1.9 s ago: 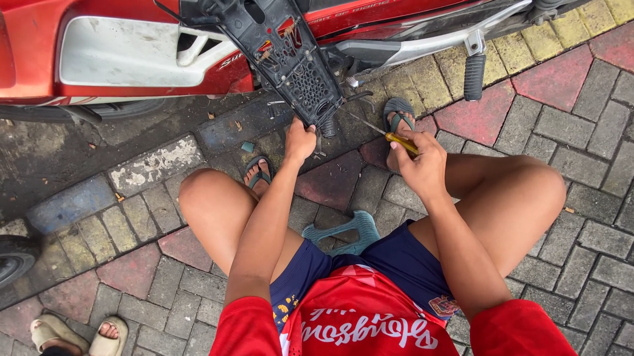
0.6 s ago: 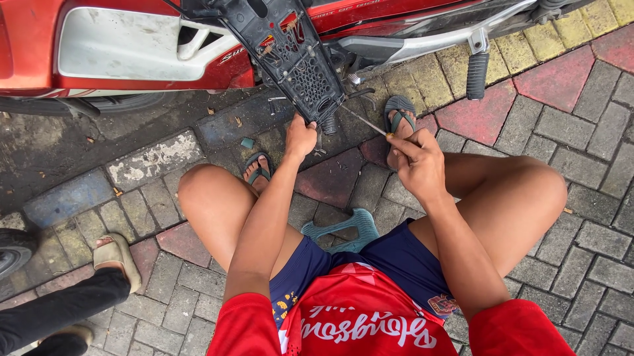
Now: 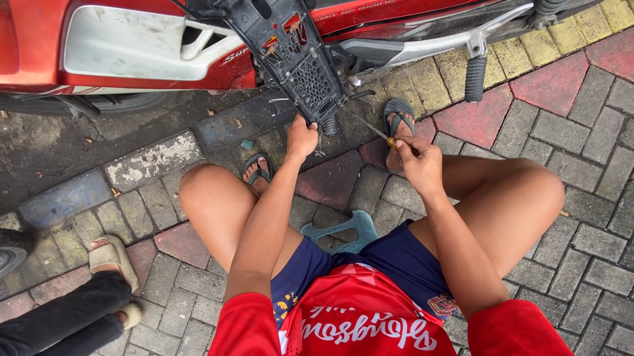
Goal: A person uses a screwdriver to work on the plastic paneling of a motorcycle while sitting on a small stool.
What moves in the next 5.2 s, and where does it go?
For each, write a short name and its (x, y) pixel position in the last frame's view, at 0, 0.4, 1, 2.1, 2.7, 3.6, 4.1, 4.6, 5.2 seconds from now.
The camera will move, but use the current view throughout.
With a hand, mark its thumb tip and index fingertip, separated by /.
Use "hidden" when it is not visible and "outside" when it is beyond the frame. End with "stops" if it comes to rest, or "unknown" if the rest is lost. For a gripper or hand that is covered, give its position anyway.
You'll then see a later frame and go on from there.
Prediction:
right hand: (400, 142)/(397, 138) (395, 148)/(393, 136) (402, 136)/(396, 138) (406, 138)/(398, 138) (390, 151)/(395, 138) (400, 138)/(398, 134) (401, 143)/(399, 135) (398, 148)/(395, 138) (406, 141)/(399, 137)

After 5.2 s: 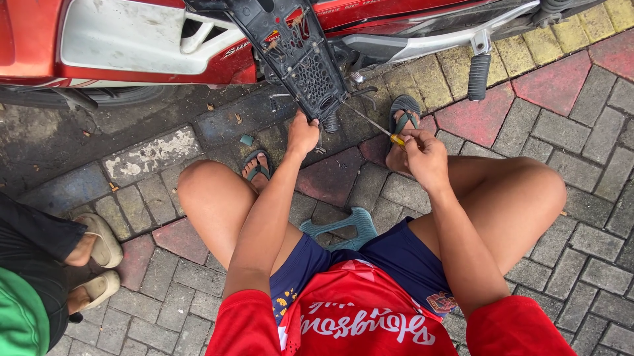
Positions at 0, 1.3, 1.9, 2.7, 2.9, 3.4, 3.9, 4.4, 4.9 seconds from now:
left hand: (315, 120)/(308, 109) (312, 116)/(300, 105) (310, 118)/(299, 103) (310, 117)/(299, 103) (310, 118)/(301, 104) (311, 117)/(301, 101) (311, 117)/(298, 102) (323, 113)/(322, 105) (347, 105)/(347, 104)
right hand: (409, 138)/(402, 135) (405, 139)/(401, 133) (398, 145)/(395, 135) (395, 142)/(391, 141) (395, 145)/(391, 138) (387, 145)/(394, 136) (397, 146)/(397, 142) (396, 149)/(400, 142) (400, 145)/(398, 143)

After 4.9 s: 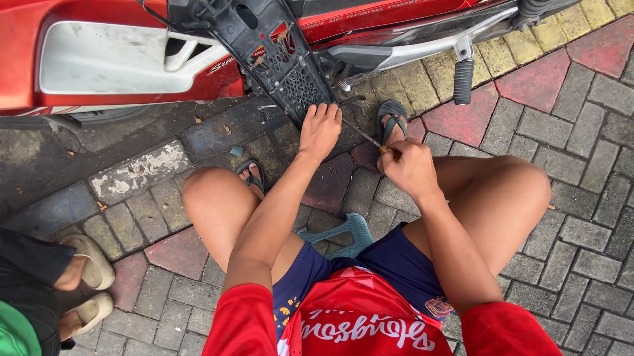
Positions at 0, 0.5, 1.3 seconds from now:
right hand: (390, 153)/(388, 151) (390, 150)/(393, 140) (398, 147)/(402, 131)

